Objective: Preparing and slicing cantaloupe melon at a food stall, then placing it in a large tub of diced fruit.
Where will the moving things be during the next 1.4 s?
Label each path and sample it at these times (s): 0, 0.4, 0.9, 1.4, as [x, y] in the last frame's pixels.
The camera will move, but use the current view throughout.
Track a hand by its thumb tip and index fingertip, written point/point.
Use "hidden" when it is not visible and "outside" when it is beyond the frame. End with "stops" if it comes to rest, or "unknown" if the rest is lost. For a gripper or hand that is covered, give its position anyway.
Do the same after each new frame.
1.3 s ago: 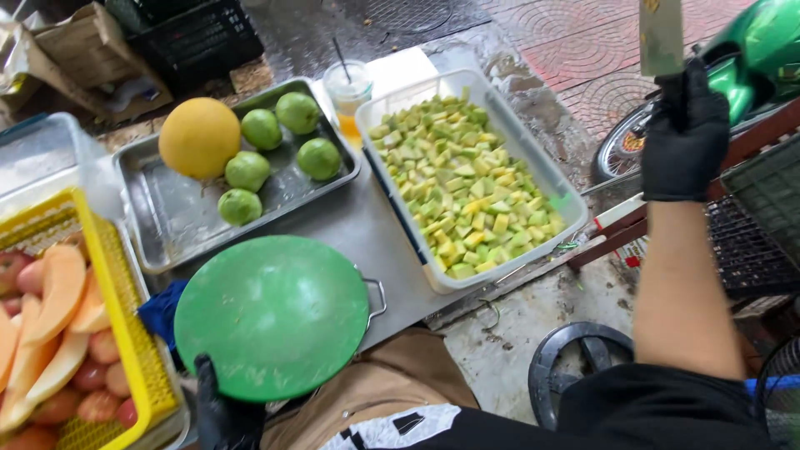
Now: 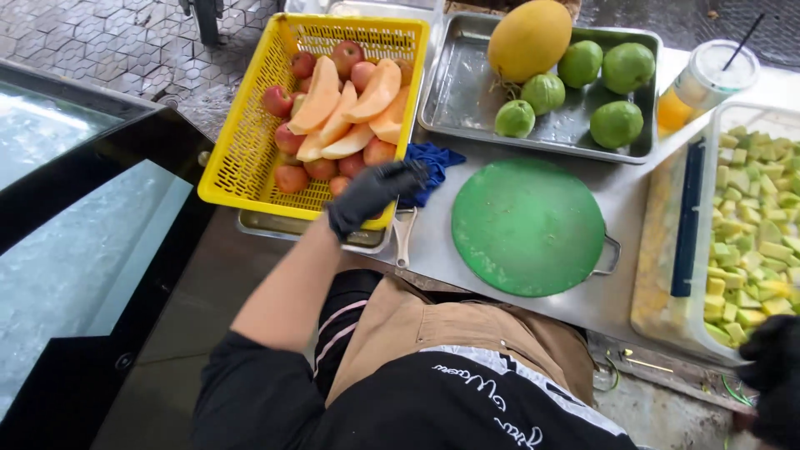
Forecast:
black-handled kitchen knife: hidden [591, 259] [550, 239] [550, 239]
left hand: [419, 182]/[426, 176] [390, 115]/[366, 80] [457, 178]/[448, 136] [555, 287]/[560, 268]
right hand: [750, 329]/[738, 340] [600, 311]/[594, 292] [520, 364]/[512, 341] [527, 256]/[537, 254]

